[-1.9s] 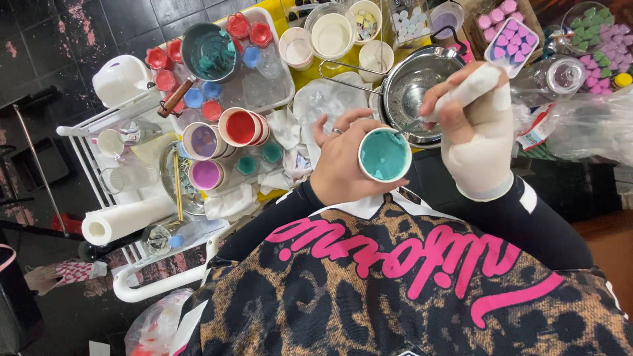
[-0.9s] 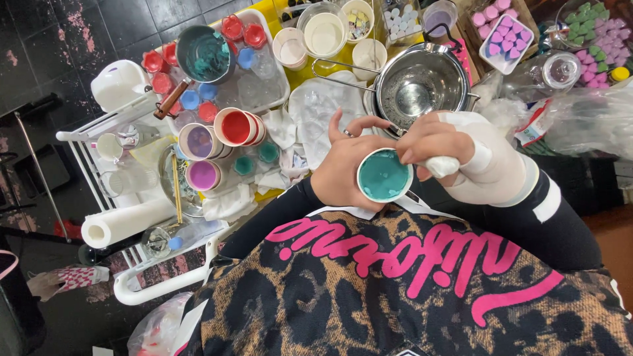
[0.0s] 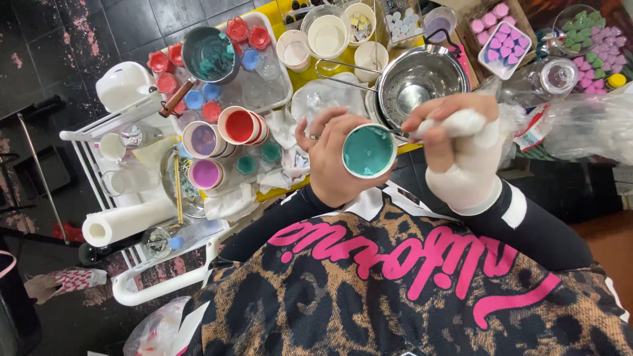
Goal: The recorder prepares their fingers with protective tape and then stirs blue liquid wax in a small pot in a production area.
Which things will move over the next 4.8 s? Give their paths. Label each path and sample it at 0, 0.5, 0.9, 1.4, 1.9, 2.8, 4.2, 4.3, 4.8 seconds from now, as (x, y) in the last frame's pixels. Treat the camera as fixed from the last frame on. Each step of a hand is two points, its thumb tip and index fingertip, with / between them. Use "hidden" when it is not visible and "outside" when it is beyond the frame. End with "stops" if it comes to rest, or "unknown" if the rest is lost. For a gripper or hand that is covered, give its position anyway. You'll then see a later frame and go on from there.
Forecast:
white paper cup of teal wax: (369, 152) (366, 154) (362, 155) (349, 143) (249, 100) (225, 61) (234, 67) (236, 67) (238, 70)
metal spoon with white-wrapped handle: (425, 130) (428, 110) (416, 117) (389, 111) (285, 53) (245, 12) (249, 26) (254, 23) (260, 22)
left hand: (393, 162)/(368, 125) (388, 174)/(370, 135) (391, 184)/(367, 134) (373, 158)/(341, 119) (274, 116)/(227, 75) (249, 77)/(209, 41) (254, 86)/(218, 53) (257, 85)/(220, 53) (255, 87)/(222, 57)
right hand: (423, 127)/(442, 115) (452, 78)/(450, 82) (424, 103)/(435, 96) (386, 108)/(404, 92) (284, 30)/(291, 17) (239, 14)/(249, 15) (243, 27)/(251, 3) (243, 19)/outside (247, 5)/outside

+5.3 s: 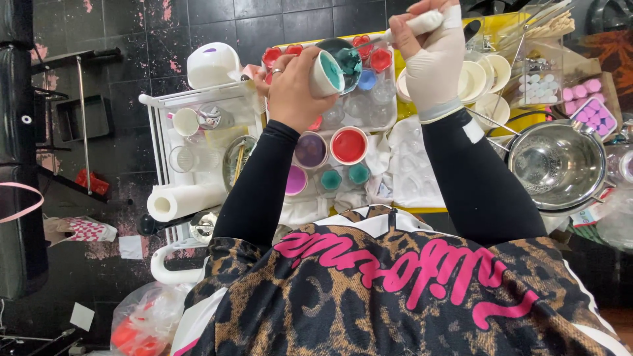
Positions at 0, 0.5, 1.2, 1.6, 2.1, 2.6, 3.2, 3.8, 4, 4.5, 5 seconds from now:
white paper cup of teal wax: (325, 75) (324, 70) (320, 78) (321, 75) (323, 85) (355, 139) (379, 157) (349, 110) (333, 80) (323, 61) (323, 64)
metal spoon with white-wrapped handle: (391, 35) (384, 59) (369, 66) (366, 63) (384, 77) (412, 134) (395, 180) (377, 138) (366, 95) (368, 56) (366, 68)
left hand: (333, 96)/(319, 53) (329, 92)/(321, 48) (326, 101)/(320, 61) (330, 99)/(321, 55) (342, 112)/(324, 57) (370, 164)/(368, 114) (387, 179)/(390, 140) (364, 136)/(356, 81) (347, 95)/(333, 58) (316, 76)/(313, 52) (310, 56)/(315, 51)
right hand: (395, 23)/(414, 14) (400, 60)/(423, 44) (380, 66)/(399, 51) (379, 62)/(399, 47) (405, 74)/(429, 56) (426, 135)/(465, 123) (382, 182)/(407, 175) (369, 150)/(386, 141) (363, 100)/(384, 90) (373, 49)/(390, 45) (376, 64)/(390, 64)

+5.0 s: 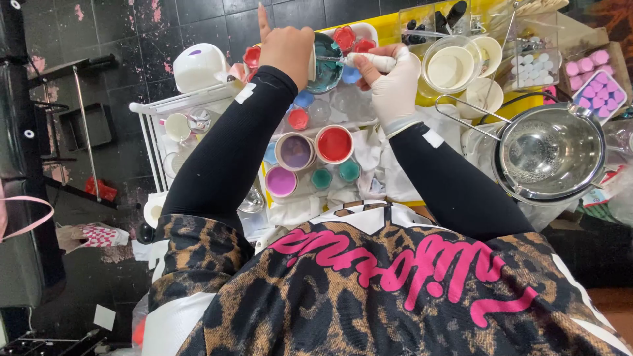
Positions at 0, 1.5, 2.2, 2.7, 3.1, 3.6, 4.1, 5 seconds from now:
white paper cup of teal wax: (308, 59) (317, 50) (313, 40) (318, 48) (319, 50) (321, 51) (320, 48) (312, 38)
metal spoon with white-wrapped handle: (349, 60) (370, 76) (359, 80) (360, 86) (361, 89) (360, 89) (360, 87) (362, 75)
left hand: (294, 52)/(299, 47) (315, 82)/(318, 21) (336, 58)/outside (339, 66)/outside (339, 68)/outside (339, 70)/(283, 1) (338, 67)/outside (326, 39)/outside
right hand: (358, 55)/(373, 54) (358, 77)/(359, 78) (356, 79)/(354, 78) (359, 90)/(363, 86) (360, 93)/(365, 88) (361, 94)/(367, 92) (362, 93)/(369, 92) (360, 77)/(362, 70)

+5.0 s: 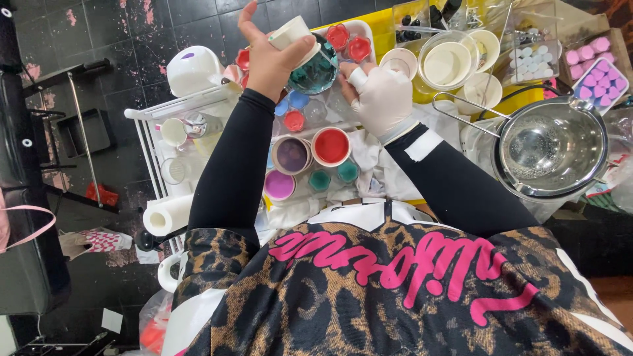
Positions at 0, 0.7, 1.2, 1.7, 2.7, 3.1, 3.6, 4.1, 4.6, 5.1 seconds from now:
metal spoon with white-wrapped handle: (344, 75) (343, 75) (342, 75) (344, 81) (347, 89) (348, 94) (353, 89) (365, 96) (359, 97) (364, 105)
left hand: (307, 40)/(255, 2) (300, 31)/(257, 15) (299, 27)/(256, 20) (299, 26)/(256, 19) (295, 25)/(249, 23) (288, 26)/(245, 27) (292, 31)/(245, 27) stops
right hand: (342, 76)/(344, 70) (336, 81)/(343, 70) (338, 81)/(345, 72) (341, 86)/(346, 82) (342, 94)/(348, 89) (345, 100)/(351, 95) (355, 99)/(357, 86) (367, 107)/(369, 95) (362, 101)/(363, 98) (372, 101)/(365, 115)

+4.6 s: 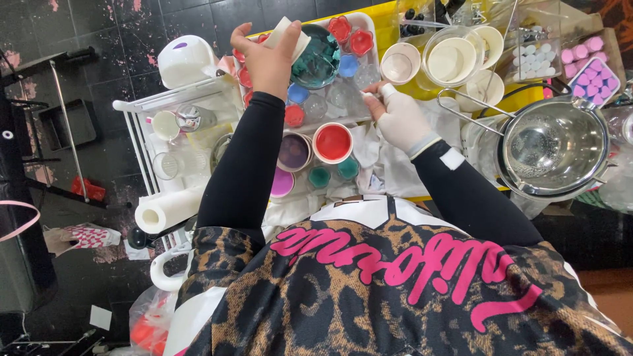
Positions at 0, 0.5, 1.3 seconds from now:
right hand: (367, 99)/(367, 96) (377, 99)/(369, 113) (376, 108)/(379, 98)

